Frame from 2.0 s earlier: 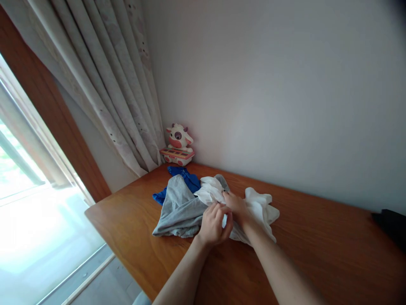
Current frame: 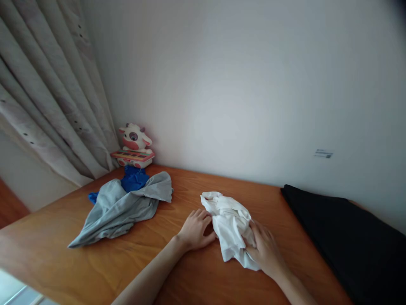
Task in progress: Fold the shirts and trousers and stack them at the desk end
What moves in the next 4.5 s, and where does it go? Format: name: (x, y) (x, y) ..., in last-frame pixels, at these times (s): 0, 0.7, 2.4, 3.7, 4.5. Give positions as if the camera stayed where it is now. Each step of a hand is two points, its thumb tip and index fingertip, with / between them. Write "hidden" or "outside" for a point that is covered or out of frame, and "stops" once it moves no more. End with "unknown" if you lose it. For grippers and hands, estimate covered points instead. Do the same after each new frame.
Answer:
white T-shirt with dark print: (232, 227) (244, 231) (248, 243) (225, 239) (223, 238)
left hand: (215, 230)/(212, 223) (222, 212)/(220, 216) (222, 231)/(222, 227) (233, 212)/(233, 217) (220, 228)/(215, 213)
right hand: (245, 237)/(245, 222) (269, 225)/(260, 229) unknown

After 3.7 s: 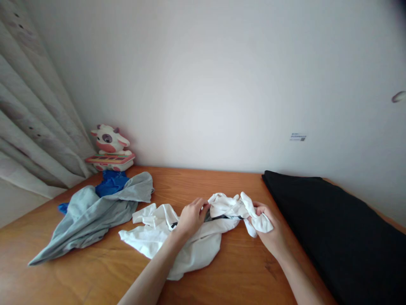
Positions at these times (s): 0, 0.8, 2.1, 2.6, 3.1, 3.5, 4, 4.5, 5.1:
white T-shirt with dark print: (200, 232) (201, 232) (209, 237) (204, 222) (205, 219) (207, 214) (204, 222) (206, 213) (212, 233)
left hand: (209, 205)/(210, 209) (198, 222)/(194, 208) (182, 208)/(173, 217) (193, 191)/(192, 188) (188, 228)/(181, 222) (176, 199)/(178, 199) (184, 215)/(176, 220) (151, 195)/(148, 217) (182, 220)/(176, 217)
right hand: (248, 217)/(257, 219) (264, 212)/(258, 220) (260, 215)/(262, 219) (231, 207)/(234, 204) (230, 226)/(228, 229) (265, 210)/(259, 207) (237, 236)/(242, 234) (271, 210)/(269, 206) (247, 230)/(251, 233)

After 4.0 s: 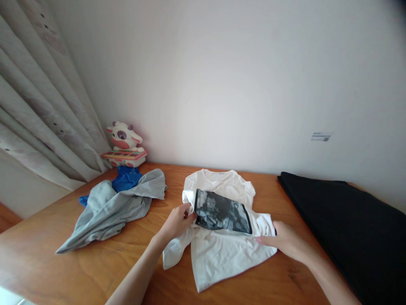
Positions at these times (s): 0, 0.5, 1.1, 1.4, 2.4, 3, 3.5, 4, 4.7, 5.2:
white T-shirt with dark print: (221, 222) (226, 214) (229, 234) (225, 245) (225, 248) (223, 242) stops
left hand: (199, 214)/(191, 218) (169, 192)/(166, 214) (197, 219)/(191, 215) (192, 217)/(193, 207) (204, 228)/(199, 209) (202, 223)/(200, 207) (201, 223)/(199, 206) (197, 222)/(195, 205) (180, 205)/(178, 210) (193, 203)/(191, 205)
right hand: (256, 240)/(261, 238) (298, 215)/(293, 210) (266, 234)/(270, 237) (263, 229)/(265, 222) (282, 225)/(278, 221) (249, 208)/(240, 203) (250, 199)/(250, 190) (276, 206)/(274, 201) (235, 206)/(234, 197) (209, 216)/(207, 213)

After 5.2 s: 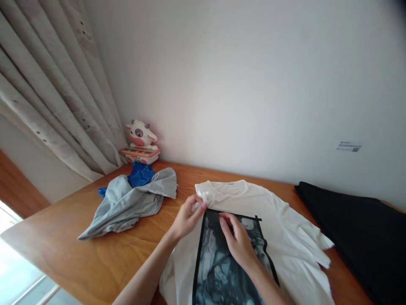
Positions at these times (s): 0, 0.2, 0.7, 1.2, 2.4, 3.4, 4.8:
white T-shirt with dark print: (238, 247) (246, 253) (243, 249) (236, 245) (236, 249) (245, 249) (244, 238)
left hand: (207, 206)/(204, 208) (229, 252)/(234, 245) (214, 199)/(209, 195) (203, 178)/(198, 175) (186, 201)/(186, 202) (176, 207)/(168, 209) (177, 204)/(170, 207)
right hand: (222, 221)/(219, 217) (229, 217)/(228, 213) (224, 223)/(222, 216) (221, 226)/(218, 222) (229, 224)/(232, 216) (251, 224)/(250, 220) (205, 195)/(207, 191)

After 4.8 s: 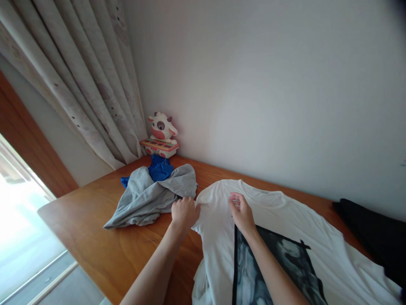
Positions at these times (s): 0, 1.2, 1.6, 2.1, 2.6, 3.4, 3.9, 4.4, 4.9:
white T-shirt with dark print: (276, 254) (286, 265) (287, 267) (289, 268) (281, 266) (279, 263) (285, 267) stops
left hand: (198, 204)/(191, 205) (212, 213)/(214, 210) (224, 230)/(222, 228) (224, 235)/(240, 234) (222, 202)/(223, 201) (220, 195)/(225, 193) (225, 249)/(218, 228) (205, 232)/(206, 232) (205, 240)/(209, 238)
right hand: (230, 198)/(230, 194) (237, 211)/(233, 205) (249, 201)/(245, 198) (256, 200)/(251, 197) (242, 202)/(244, 199) (245, 211)/(242, 207) (240, 215)/(247, 217) (239, 208)/(241, 214) (240, 216)/(243, 215)

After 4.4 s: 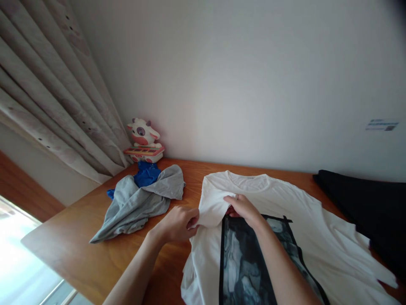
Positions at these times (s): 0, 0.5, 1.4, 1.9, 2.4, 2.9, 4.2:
left hand: (191, 228)/(191, 227) (192, 235)/(193, 232) (202, 235)/(195, 236) (203, 226)/(215, 222) (202, 225)/(204, 222) (214, 247)/(218, 230) (206, 193)/(213, 190)
right hand: (222, 199)/(225, 203) (225, 206)/(228, 204) (232, 208)/(236, 202) (229, 197)/(226, 192) (229, 199)/(225, 199) (236, 203)/(233, 200) (206, 243)/(208, 235)

